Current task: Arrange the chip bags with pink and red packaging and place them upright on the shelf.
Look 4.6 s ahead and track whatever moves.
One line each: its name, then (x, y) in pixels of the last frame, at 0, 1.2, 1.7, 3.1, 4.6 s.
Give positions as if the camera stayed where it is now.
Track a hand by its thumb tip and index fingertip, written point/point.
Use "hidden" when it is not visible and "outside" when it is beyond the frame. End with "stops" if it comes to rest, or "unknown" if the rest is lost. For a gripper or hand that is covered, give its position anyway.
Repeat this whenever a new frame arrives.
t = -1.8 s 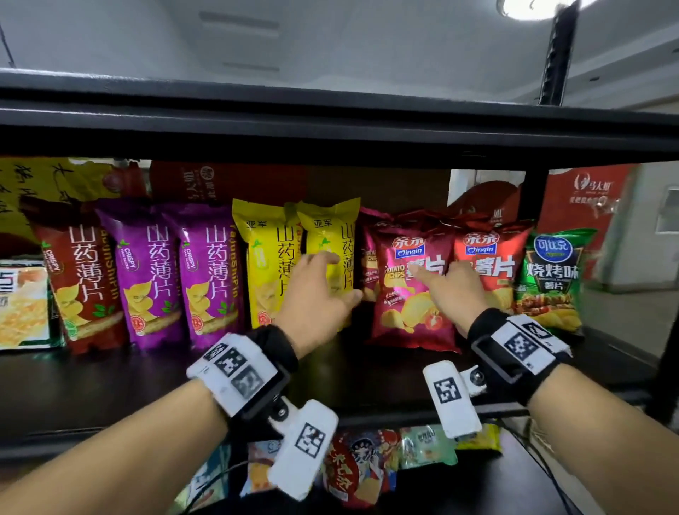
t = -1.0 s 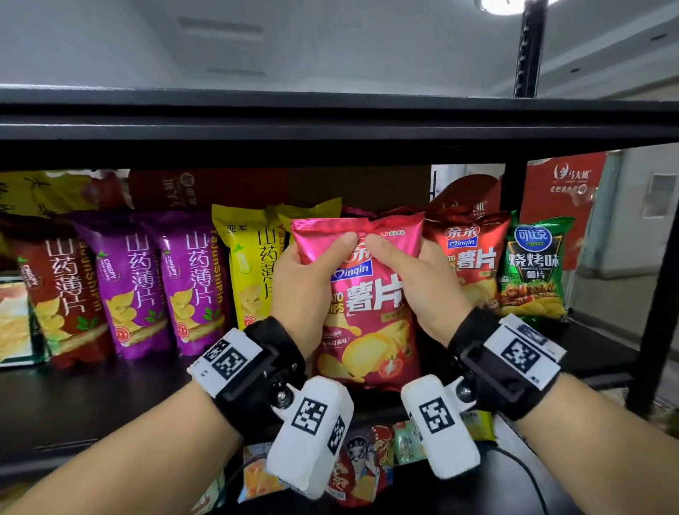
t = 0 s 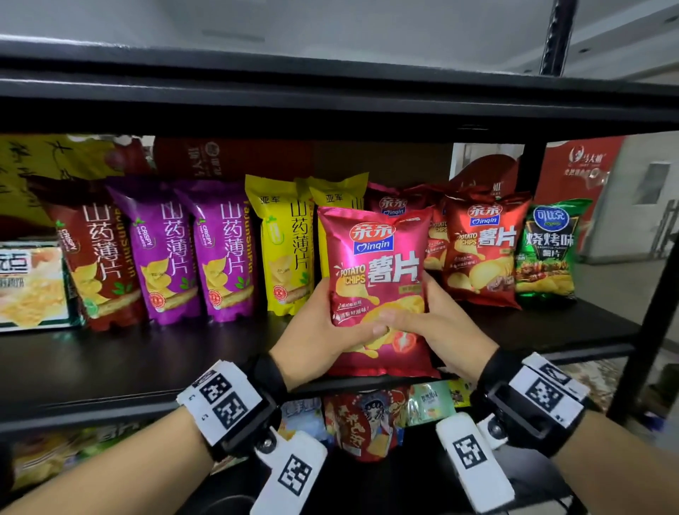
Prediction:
pink potato chip bag: (377, 292) (340, 280) (350, 312) (459, 267) (364, 245)
left hand: (382, 323)/(363, 279) (362, 252)/(331, 190) (347, 233)/(330, 214) (449, 316)/(434, 238) (402, 258)/(359, 211)
right hand: (374, 310)/(385, 266) (397, 211)/(378, 217) (369, 236)/(361, 231) (449, 244)/(431, 232) (389, 302)/(384, 236)

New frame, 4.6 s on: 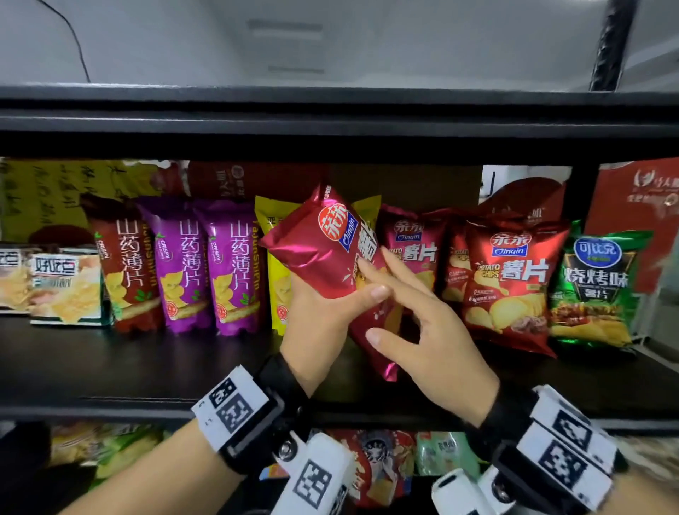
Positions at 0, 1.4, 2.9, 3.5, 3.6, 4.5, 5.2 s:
pink potato chip bag: (339, 271) (323, 281) (335, 285) stops
pink potato chip bag: (412, 246) (410, 265) (437, 311) (446, 302) (458, 280) (490, 295) (471, 303)
left hand: (383, 288)/(347, 235) (341, 308)/(279, 241) (414, 238)/(427, 258) (453, 349)/(419, 290) (410, 292)/(403, 248) (514, 261)/(502, 219) (480, 264)/(468, 244)
right hand: (366, 335)/(360, 263) (388, 268)/(431, 259) (480, 236)/(455, 249) (444, 337)/(447, 288) (471, 307)/(460, 271) (541, 222)/(524, 248) (501, 280)/(467, 282)

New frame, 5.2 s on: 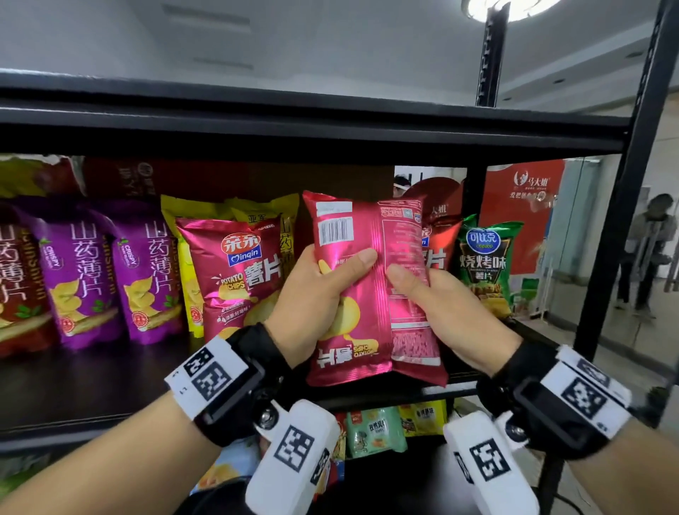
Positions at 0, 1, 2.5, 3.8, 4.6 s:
pink potato chip bag: (371, 289) (381, 278) (353, 257) (279, 284) (282, 293)
red potato chip bag: (440, 244) (440, 244) (440, 244) (418, 275) (411, 265)
left hand: (373, 253)/(368, 236) (419, 306)/(363, 236) (382, 262)/(323, 205) (305, 313)/(221, 251) (306, 275)/(219, 219)
right hand: (389, 266)/(369, 271) (405, 252)/(399, 223) (381, 272)/(375, 235) (403, 266)/(451, 251) (396, 275)/(399, 253)

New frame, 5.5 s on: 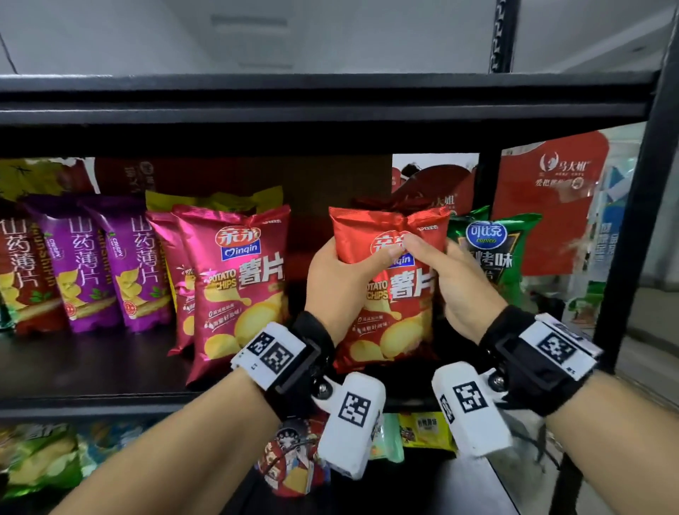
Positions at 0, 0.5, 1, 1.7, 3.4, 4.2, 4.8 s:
red potato chip bag: (387, 287) (386, 297) (390, 286) (424, 277) (453, 299) (405, 270) (397, 291)
left hand: (396, 243)/(385, 236) (382, 267)/(370, 260) (389, 317)/(361, 266) (421, 285)/(388, 223) (450, 338)/(433, 257) (427, 294)/(400, 266) (375, 285)/(391, 268)
right hand: (406, 235)/(398, 233) (408, 258)/(394, 250) (398, 318)/(399, 268) (518, 248)/(448, 251) (464, 258)/(420, 267) (459, 284)/(455, 238) (399, 320)/(386, 284)

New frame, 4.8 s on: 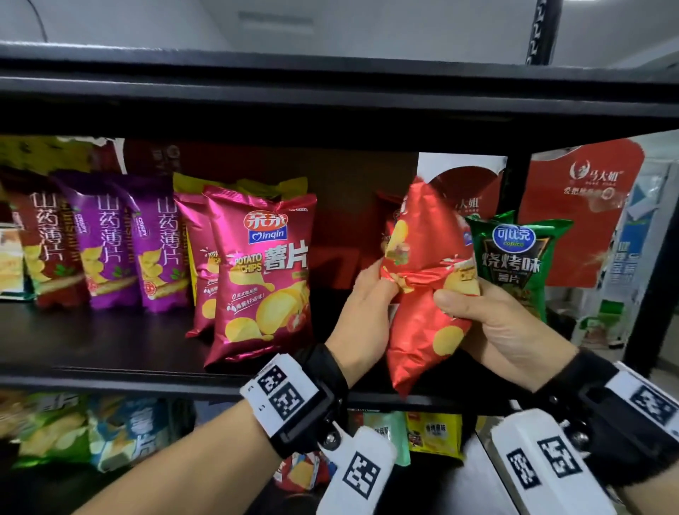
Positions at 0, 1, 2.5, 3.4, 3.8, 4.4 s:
red potato chip bag: (428, 285) (364, 258) (348, 256) stops
red potato chip bag: (388, 223) (413, 242) (444, 286) (443, 292) (456, 276) (494, 263)
left hand: (401, 279)/(417, 264) (370, 280)/(322, 211) (440, 217)/(440, 224) (457, 310)/(434, 262) (458, 325)/(419, 234) (472, 303)/(486, 250)
right hand: (429, 314)/(414, 278) (403, 255)/(416, 253) (486, 210)/(465, 242) (446, 287)/(438, 266) (459, 276)/(456, 301) (509, 236)/(465, 276)

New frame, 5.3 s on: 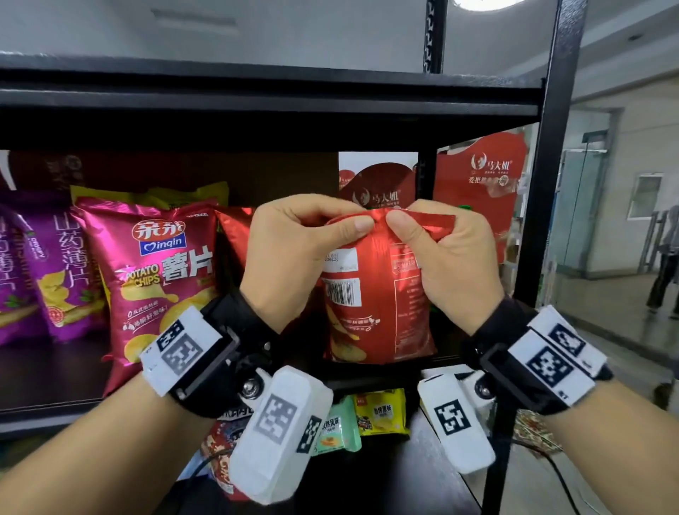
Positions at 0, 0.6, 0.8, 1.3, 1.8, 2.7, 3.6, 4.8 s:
red potato chip bag: (234, 234) (234, 234) (234, 234) (234, 234) (234, 234) (234, 234) (274, 253) (347, 244)
red potato chip bag: (380, 287) (368, 276) (368, 243) (416, 268) (382, 258) (349, 289) (337, 249) (337, 199)
left hand: (370, 224)/(364, 206) (374, 252)/(359, 232) (384, 258)/(343, 211) (375, 303)/(396, 250) (368, 310)/(354, 237) (330, 272)/(332, 247) (303, 269)/(227, 225) (330, 280)/(324, 244)
right hand: (393, 212)/(395, 240) (393, 245)/(378, 237) (413, 234)/(377, 239) (435, 260)/(390, 256) (409, 240)/(409, 214) (353, 286)/(345, 275) (325, 250)/(348, 246) (335, 225)/(348, 212)

